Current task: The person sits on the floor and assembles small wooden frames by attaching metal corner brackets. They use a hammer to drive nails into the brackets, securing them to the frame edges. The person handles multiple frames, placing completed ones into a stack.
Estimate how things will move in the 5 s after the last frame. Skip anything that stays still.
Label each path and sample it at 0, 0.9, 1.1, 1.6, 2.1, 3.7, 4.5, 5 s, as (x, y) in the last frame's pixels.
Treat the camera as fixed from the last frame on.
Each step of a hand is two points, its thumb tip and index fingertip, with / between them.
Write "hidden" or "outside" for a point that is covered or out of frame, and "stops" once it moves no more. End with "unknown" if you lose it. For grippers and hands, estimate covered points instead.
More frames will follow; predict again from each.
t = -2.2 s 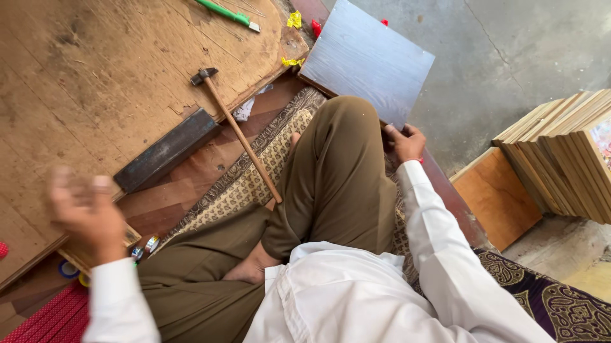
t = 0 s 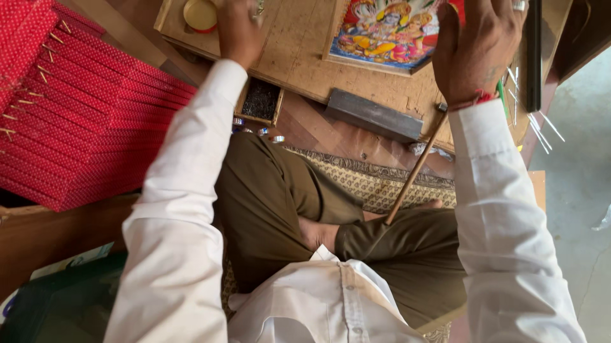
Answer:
wooden picture frame with dark brown back: (391, 29) (386, 30) (386, 32) (383, 35) (385, 35) (398, 33) (397, 41) (395, 39)
small metal hanger bracket: hidden (265, 12) outside (286, 16) (279, 35) hidden hidden hidden
left hand: (258, 3)/outside (261, 6)/(261, 6) outside outside/(271, 0) (281, 20)/(278, 14) outside outside outside
right hand: (451, 16)/outside (443, 19)/outside (439, 22)/outside (431, 21)/outside (436, 22)/outside outside outside outside

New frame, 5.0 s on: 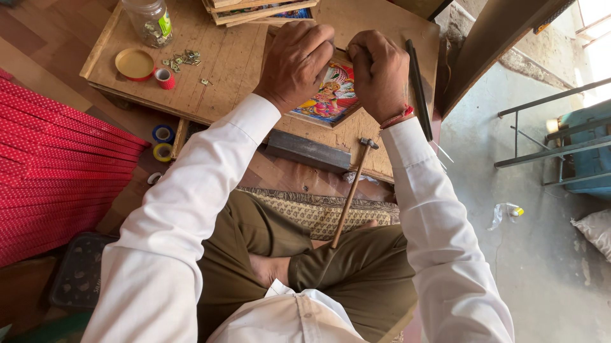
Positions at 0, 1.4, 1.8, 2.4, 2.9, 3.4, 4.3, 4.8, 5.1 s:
wooden picture frame with dark brown back: (320, 88) (327, 80) (332, 76) (331, 79) (331, 77) (356, 76) (313, 122) stops
small hammer with wooden handle: (351, 192) (351, 192) (351, 192) (351, 192) (351, 192) (355, 181) (357, 173) stops
small metal hanger bracket: hidden hidden hidden hidden (347, 26) (329, 84) (309, 151) stops
left hand: (325, 57)/(323, 55) (328, 43)/(331, 37) (329, 40)/(333, 33) (332, 40)/(332, 34) (328, 39)/(331, 25) (313, 74)/(318, 72) (192, 148)/(198, 146) (197, 146)/(195, 142) (198, 132)/(201, 129)
right hand: (357, 45)/(356, 46) (353, 34)/(348, 33) (357, 30)/(349, 30) (360, 34)/(351, 30) (430, 56)/(427, 52) (342, 194)/(346, 186) (342, 190)/(352, 184) (311, 155)/(308, 153) (311, 154)/(308, 153)

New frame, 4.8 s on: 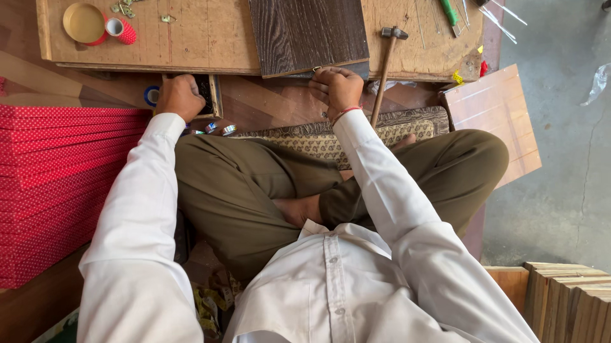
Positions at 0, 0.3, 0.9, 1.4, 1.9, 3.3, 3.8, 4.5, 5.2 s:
wooden picture frame with dark brown back: (308, 29) (308, 29) (308, 29) (308, 29) (308, 29) (308, 29) (308, 29) (304, 4) outside
small hammer with wooden handle: (383, 81) (383, 81) (383, 81) (380, 87) (380, 86) (347, 100) (343, 108) (389, 97) (374, 114)
left hand: (199, 98)/(196, 94) (193, 82)/(194, 78) (304, 53)/(308, 50) (312, 60)/(312, 60) (314, 63)/(314, 64) (308, 61)/(310, 52) (302, 61)/(308, 52) (314, 68)/(318, 69) outside
right hand: (323, 73)/(320, 71) (323, 72)/(320, 70) (334, 81)/(335, 80) (367, 121)/(363, 120) (368, 140)/(364, 141) (361, 149)/(366, 137) (359, 147)/(362, 142) (383, 124)/(371, 122) (426, 66)/(418, 53)

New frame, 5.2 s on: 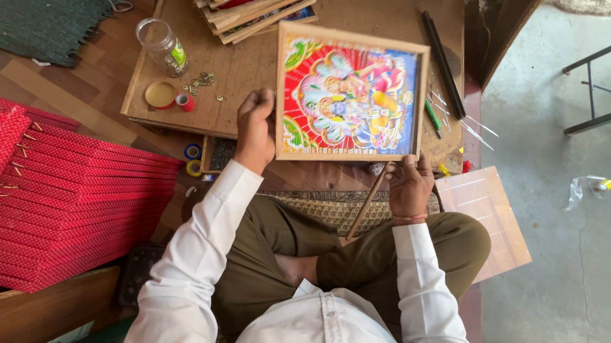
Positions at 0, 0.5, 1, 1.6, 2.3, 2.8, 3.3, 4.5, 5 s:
wooden picture frame with dark brown back: (351, 95) outside outside hidden hidden hidden hidden hidden hidden
wooden picture frame with orange-brown back: (484, 221) (484, 221) (484, 221) (474, 219) (537, 218) (397, 125) (351, 94) (325, 88) (328, 95)
thin metal awl: hidden (394, 158) (412, 168) hidden hidden hidden hidden (348, 61) (356, 40)
left hand: (270, 89)/(273, 91) (208, 22)/(211, 12) outside (256, 155)/(251, 135) (270, 149)/(269, 136) (370, 165)/(366, 151) unknown
right hand: (416, 155)/(410, 145) (409, 154)/(404, 142) (424, 172)/(425, 161) (461, 265)/(484, 278) (556, 271)/(566, 271) (384, 210)/(381, 194) (370, 107)/(387, 74) (346, 63)/(354, 40) (360, 46)/(362, 35)

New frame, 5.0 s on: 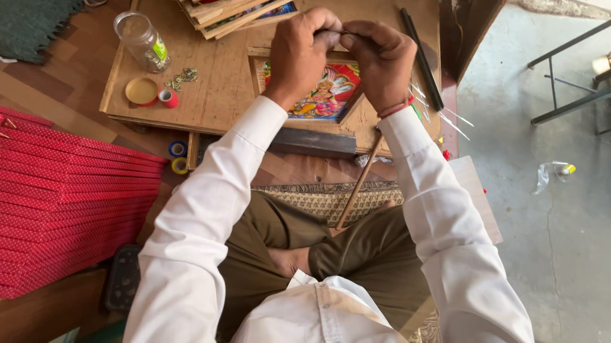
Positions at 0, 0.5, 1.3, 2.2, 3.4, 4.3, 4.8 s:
wooden picture frame with orange-brown back: (315, 88) (322, 87) (311, 89) (315, 85) (332, 31) (307, 110) (307, 110)
small metal hanger bracket: (334, 32) (331, 39) hidden hidden hidden (310, 142) (310, 142)
thin metal awl: (342, 32) (324, 45) hidden hidden hidden hidden hidden
left hand: (340, 29)/(338, 24) (305, 56)/(309, 46) (311, 56)/(310, 52) (310, 43)/(312, 39) (289, 43)/(295, 43) (214, 146)/(219, 143) (210, 158)/(215, 157)
right hand: (346, 38)/(347, 27) (341, 34)/(338, 28) (337, 41)/(331, 43) (335, 30)/(328, 30) (353, 182)/(358, 175) (353, 181)/(353, 179) (354, 180)/(352, 180)

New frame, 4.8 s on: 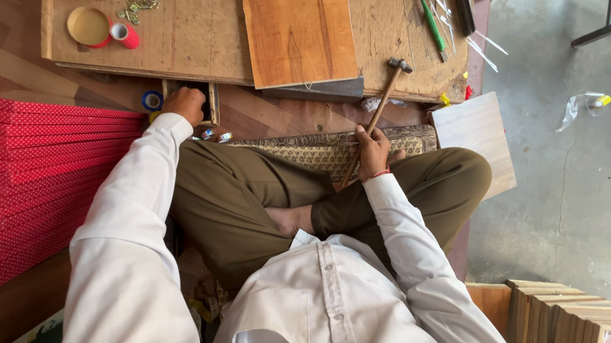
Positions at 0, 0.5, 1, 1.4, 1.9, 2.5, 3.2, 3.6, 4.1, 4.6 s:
wooden picture frame with orange-brown back: (301, 36) (301, 36) (301, 36) (301, 36) (301, 36) (301, 36) (301, 36) (301, 36) (301, 36) (299, 13)
small hammer with wooden handle: (375, 117) (372, 118) (374, 116) (375, 119) (362, 112) (344, 120) (352, 112) (351, 112) (344, 118) (368, 122)
left hand: (195, 108)/(200, 106) (198, 100)/(197, 99) (290, 69)/(294, 72) (299, 74)/(300, 76) (305, 79)/(305, 79) (307, 79)/(306, 80) (296, 76)/(297, 66) (295, 74)/(298, 64) (296, 79)/(299, 70) (303, 83)/(306, 82)
right hand: (360, 127)/(357, 127) (358, 126)/(355, 125) (356, 129)/(355, 125) (364, 134)/(356, 135) (352, 156)/(351, 151) (352, 161)/(357, 149) (357, 160)/(362, 148) (358, 157)/(361, 147) (357, 153)/(356, 152) (366, 139)/(358, 136)

